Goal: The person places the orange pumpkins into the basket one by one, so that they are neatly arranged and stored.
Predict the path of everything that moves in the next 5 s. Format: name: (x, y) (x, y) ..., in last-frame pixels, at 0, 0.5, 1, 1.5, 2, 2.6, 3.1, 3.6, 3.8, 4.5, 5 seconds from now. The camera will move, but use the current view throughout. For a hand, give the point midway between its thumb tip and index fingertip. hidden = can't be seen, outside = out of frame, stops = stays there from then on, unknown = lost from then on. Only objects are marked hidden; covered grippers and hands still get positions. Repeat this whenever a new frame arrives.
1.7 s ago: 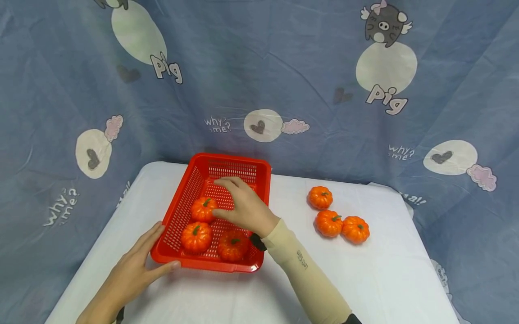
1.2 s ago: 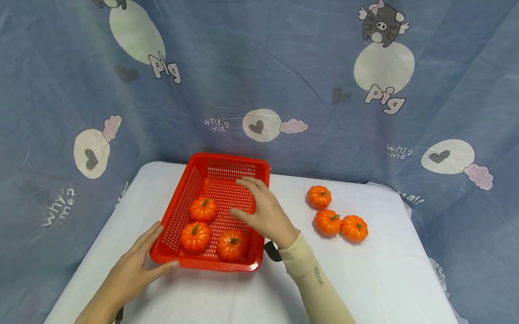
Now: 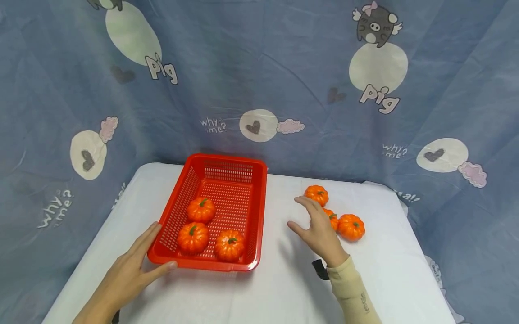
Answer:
small orange pumpkin: (350, 228) (350, 228) (350, 228) (350, 228) (350, 227) (351, 227) (353, 222) (351, 215) (349, 211) (337, 204) (328, 199)
right hand: (283, 211) (314, 214) (333, 216) (342, 218) (343, 221) (343, 224) (346, 218) (343, 212) (341, 209) (327, 202) (320, 197)

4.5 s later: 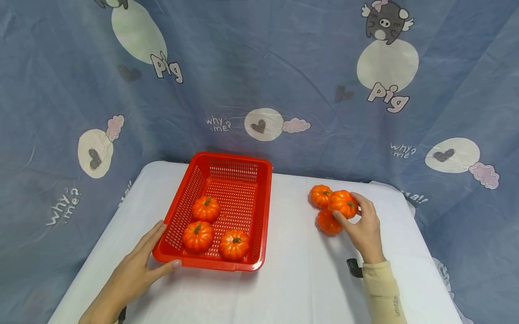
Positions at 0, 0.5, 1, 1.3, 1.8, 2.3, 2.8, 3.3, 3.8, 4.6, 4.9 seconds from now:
small orange pumpkin: (343, 205) (335, 200) (321, 196) (312, 195) (289, 192) (270, 194) (255, 195) (248, 198) (243, 209) (242, 216) (242, 216)
right hand: (333, 202) (326, 197) (313, 195) (303, 193) (280, 191) (261, 192) (247, 192) (236, 196) (232, 208) (230, 215) (230, 215)

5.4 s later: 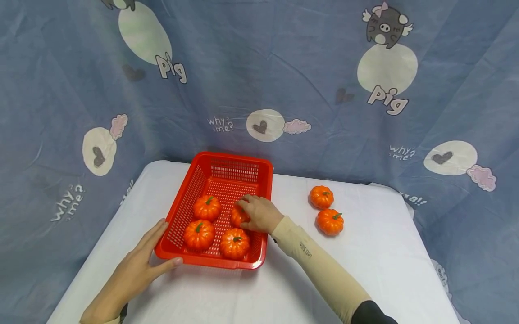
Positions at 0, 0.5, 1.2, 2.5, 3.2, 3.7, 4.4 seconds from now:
right hand: (231, 214) (231, 214) (229, 212) (258, 207) (282, 208) (302, 207) (327, 212)

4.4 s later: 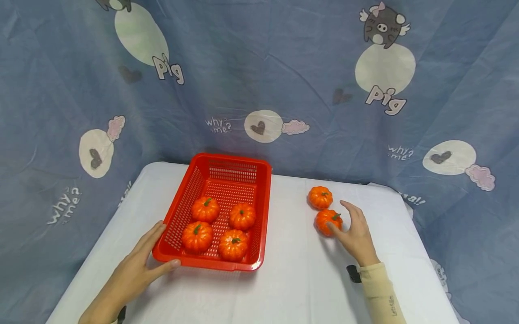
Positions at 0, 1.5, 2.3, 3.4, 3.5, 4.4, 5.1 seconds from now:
small orange pumpkin: (328, 223) (328, 223) (328, 220) (313, 209) (312, 207) (289, 198) (269, 192)
right hand: (326, 212) (321, 219) (321, 217) (307, 207) (305, 206) (282, 196) (262, 190)

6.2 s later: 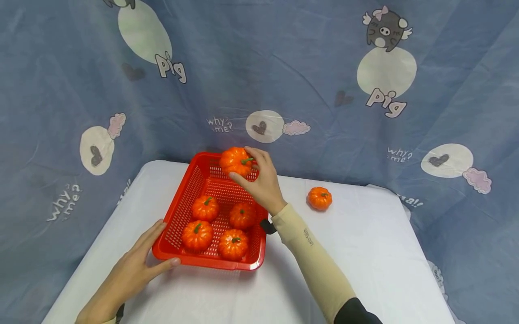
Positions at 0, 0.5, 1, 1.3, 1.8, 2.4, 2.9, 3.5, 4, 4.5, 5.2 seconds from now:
small orange pumpkin: (236, 163) (221, 156) (214, 168) (213, 174) (211, 180) (209, 183) stops
right hand: (230, 161) (216, 153) (206, 164) (205, 171) (203, 177) (203, 179) (203, 180) (204, 179) (206, 176) (212, 178) (229, 175)

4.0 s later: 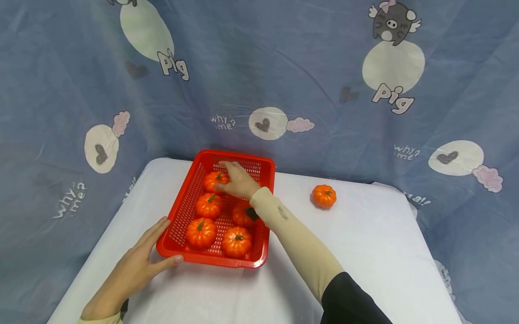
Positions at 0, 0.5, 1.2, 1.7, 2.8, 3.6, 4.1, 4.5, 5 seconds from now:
right hand: (210, 174) (215, 176) (232, 174) (252, 174) (292, 181) (314, 183) (316, 187) (314, 191) (315, 193)

